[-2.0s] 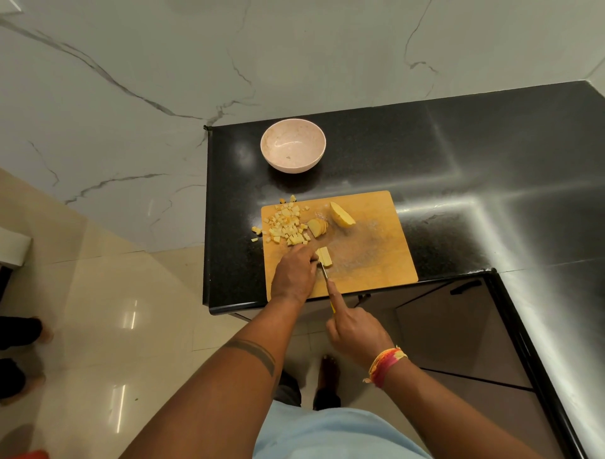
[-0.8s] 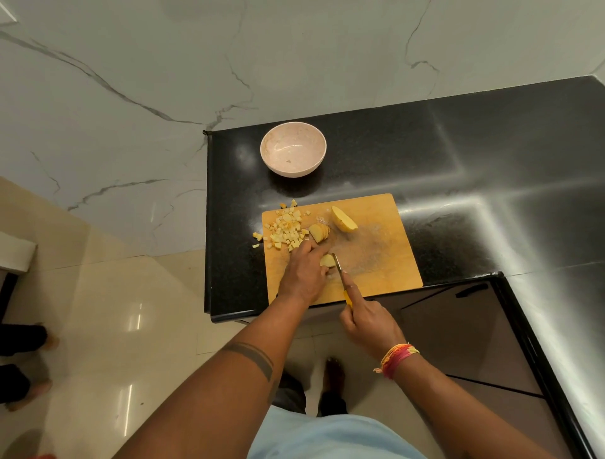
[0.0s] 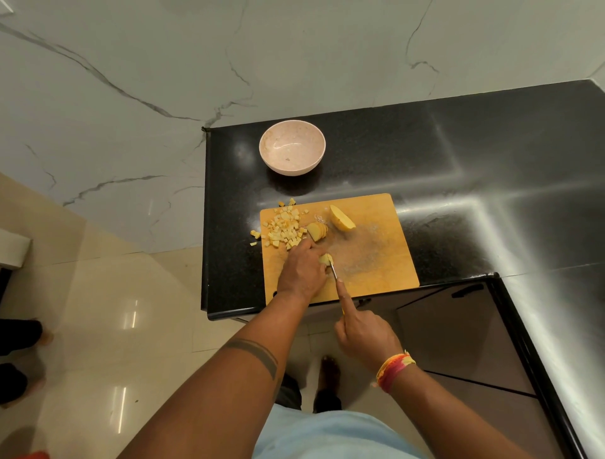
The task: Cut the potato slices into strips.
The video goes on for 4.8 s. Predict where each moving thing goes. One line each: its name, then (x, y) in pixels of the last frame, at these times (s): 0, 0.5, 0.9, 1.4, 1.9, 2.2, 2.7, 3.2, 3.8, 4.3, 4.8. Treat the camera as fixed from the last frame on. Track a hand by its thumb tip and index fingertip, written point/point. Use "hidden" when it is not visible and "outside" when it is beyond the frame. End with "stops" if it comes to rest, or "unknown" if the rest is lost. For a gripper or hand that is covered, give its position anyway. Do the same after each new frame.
yellow-handled knife: (337, 279) (331, 268) (333, 277) (329, 270) (328, 276) (330, 279) (322, 272) (342, 280) (308, 263) (328, 255) (335, 248)
stack of potato slices: (326, 259) (324, 259) (326, 260) (322, 260) (323, 260) (322, 260) (323, 259) (322, 260) (296, 251) hidden hidden
left hand: (322, 262)/(325, 246) (318, 264)/(321, 247) (320, 260)/(321, 245) (316, 264)/(319, 248) (318, 262)/(318, 249) (313, 266)/(317, 247) (313, 263)/(314, 250) (320, 267)/(316, 247) (293, 257)/(292, 248) (307, 240)/(308, 237) (318, 234)/(317, 215)
right hand: (343, 320)/(345, 275) (334, 302)/(335, 260) (337, 315)/(338, 271) (332, 304)/(333, 262) (332, 314)/(334, 269) (334, 314)/(334, 269) (325, 304)/(326, 264) (345, 314)/(350, 270) (311, 299)/(314, 257) (330, 287)/(334, 247) (335, 277)/(339, 237)

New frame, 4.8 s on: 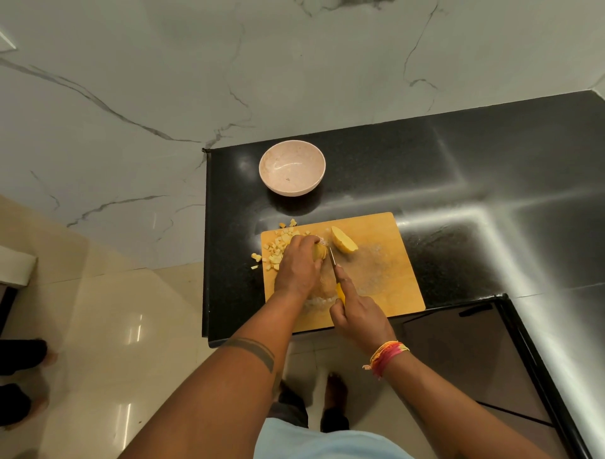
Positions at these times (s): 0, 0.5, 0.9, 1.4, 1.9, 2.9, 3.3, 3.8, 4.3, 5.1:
yellow-handled knife: (337, 273) (345, 278) (356, 296) (357, 294) (354, 293) (357, 305) (348, 289) (354, 308) (369, 296) (356, 294)
stack of potato slices: (320, 250) (329, 258) (341, 278) (345, 281) stops
left hand: (319, 257)/(318, 237) (332, 266)/(333, 251) (341, 288)/(343, 268) (345, 288)/(342, 269) (344, 285)/(341, 266) (342, 283)/(340, 269) (338, 283)/(340, 272) (340, 283)/(340, 271) (359, 284)/(337, 267) (341, 283)/(343, 269)
right hand: (338, 303)/(341, 261) (346, 309)/(349, 267) (357, 326)/(361, 285) (358, 326)/(363, 284) (355, 326)/(359, 284) (361, 343)/(365, 298) (349, 319)/(352, 279) (357, 347)/(361, 301) (370, 330)/(375, 287) (360, 328)/(362, 286)

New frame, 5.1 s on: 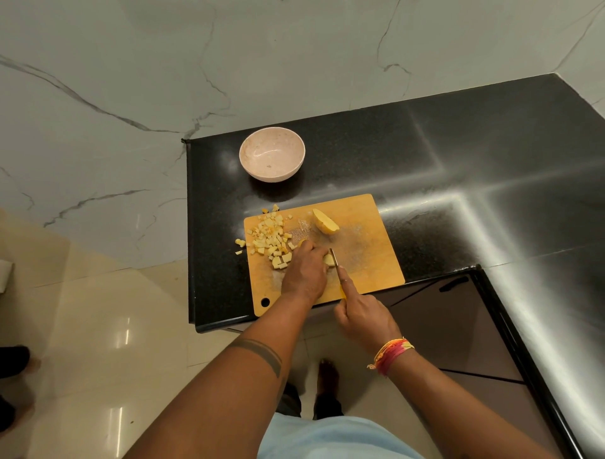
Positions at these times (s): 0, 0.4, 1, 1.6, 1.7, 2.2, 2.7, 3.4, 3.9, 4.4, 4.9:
yellow-handled knife: (338, 271) (332, 260) (341, 283) (332, 265) (332, 271) (335, 277) (329, 267) (328, 270) (330, 280) (325, 271) (325, 270)
left hand: (324, 262)/(326, 249) (325, 260)/(327, 253) (325, 264)/(324, 249) (323, 260)/(325, 251) (323, 261)/(325, 250) (320, 264)/(323, 251) (320, 261)/(323, 251) (317, 263)/(319, 251) (319, 261)/(319, 254) stops
right hand: (343, 302)/(344, 263) (334, 289)/(338, 253) (346, 322)/(349, 277) (334, 297)/(338, 259) (335, 307)/(339, 266) (339, 313)/(341, 270) (331, 301)/(335, 262) (331, 304)/(333, 264) (335, 319)/(337, 274) (331, 305)/(332, 264) (332, 305)/(332, 264)

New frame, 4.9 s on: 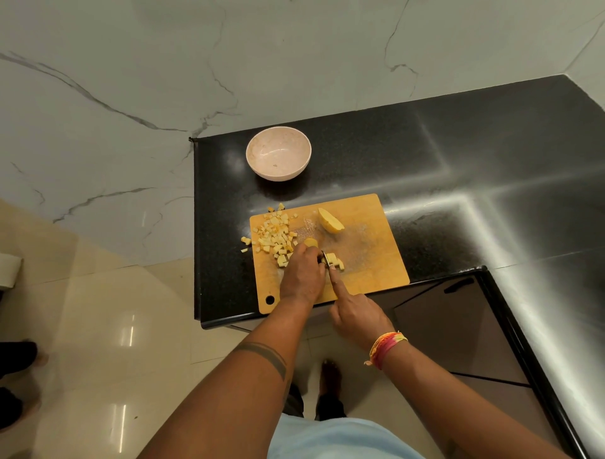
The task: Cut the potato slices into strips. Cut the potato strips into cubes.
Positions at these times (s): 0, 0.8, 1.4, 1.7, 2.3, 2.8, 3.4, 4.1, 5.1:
yellow-handled knife: (330, 269) (354, 272) (316, 271) (354, 268) (333, 273) (335, 266) (338, 256) (376, 259) (354, 251)
stack of potato slices: (333, 260) (332, 261) (306, 262) hidden hidden hidden hidden hidden hidden
stack of potato slices: (310, 242) (310, 242) (310, 242) (310, 242) (309, 241) (311, 241) (327, 232) (353, 244) (340, 246)
left hand: (322, 261)/(320, 255) (323, 261)/(321, 255) (301, 265)/(300, 259) (315, 261)/(314, 254) (315, 249)/(314, 243) (314, 248)/(309, 228) (319, 236)/(323, 233) (350, 243)/(354, 240) (338, 251)/(336, 236)
right hand: (336, 303)/(337, 263) (356, 307)/(360, 264) (322, 309)/(324, 266) (353, 302)/(362, 260) (335, 309)/(339, 266) (337, 300)/(343, 259) (337, 286)/(344, 248) (383, 288)/(377, 247) (362, 278)/(357, 243)

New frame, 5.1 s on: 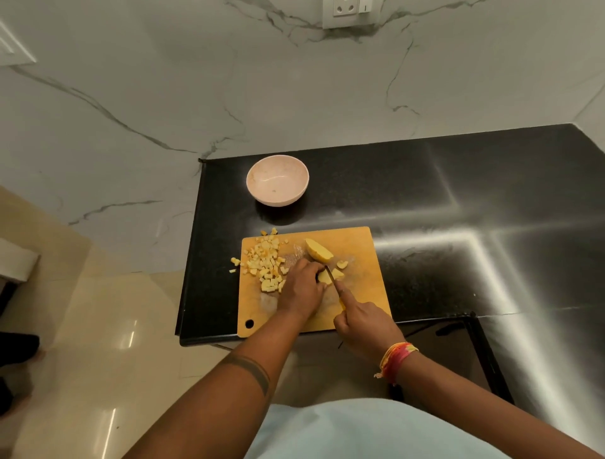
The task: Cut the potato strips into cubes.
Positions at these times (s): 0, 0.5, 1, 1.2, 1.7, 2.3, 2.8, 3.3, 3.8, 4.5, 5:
yellow-handled knife: (336, 284) (332, 282) (332, 285) (336, 292) (342, 294) (330, 285) (339, 300) (327, 284) (338, 301) (343, 292) (346, 293)
right hand: (341, 313)/(340, 275) (337, 315)/(335, 277) (338, 319)/(337, 280) (342, 330)/(341, 289) (349, 328)/(346, 287) (337, 318)/(334, 281) (351, 335)/(346, 294) (335, 315)/(330, 278) (349, 334)/(343, 293) (351, 322)/(348, 282) (353, 322)/(349, 282)

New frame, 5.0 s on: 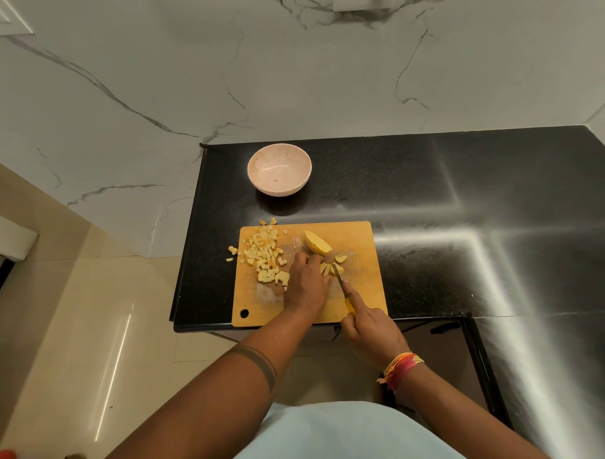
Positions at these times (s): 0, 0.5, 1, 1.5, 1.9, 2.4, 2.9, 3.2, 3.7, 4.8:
yellow-handled knife: (343, 287) (335, 293) (321, 275) (325, 289) (328, 288) (319, 281) (330, 295) (318, 284) (315, 282) (301, 278)
stack of potato slices: (326, 269) (316, 270) (315, 270) (314, 272) (313, 271) (315, 271) (315, 271) (315, 272) (316, 272) (291, 264)
left hand: (330, 273)/(322, 258) (317, 274)/(314, 260) (311, 273)/(312, 264) (313, 273)/(311, 263) (310, 274)/(311, 264) (309, 270)/(308, 265) (312, 274)/(309, 265) (307, 275)/(308, 266) (303, 274)/(304, 270) (287, 264)/(288, 255)
right hand: (348, 316)/(346, 277) (340, 319)/(338, 282) (325, 307)/(324, 270) (330, 327)/(331, 285) (332, 321)/(332, 279) (322, 313)/(324, 275) (336, 329)/(336, 287) (325, 317)/(324, 276) (322, 318)/(320, 278) (306, 313)/(308, 273)

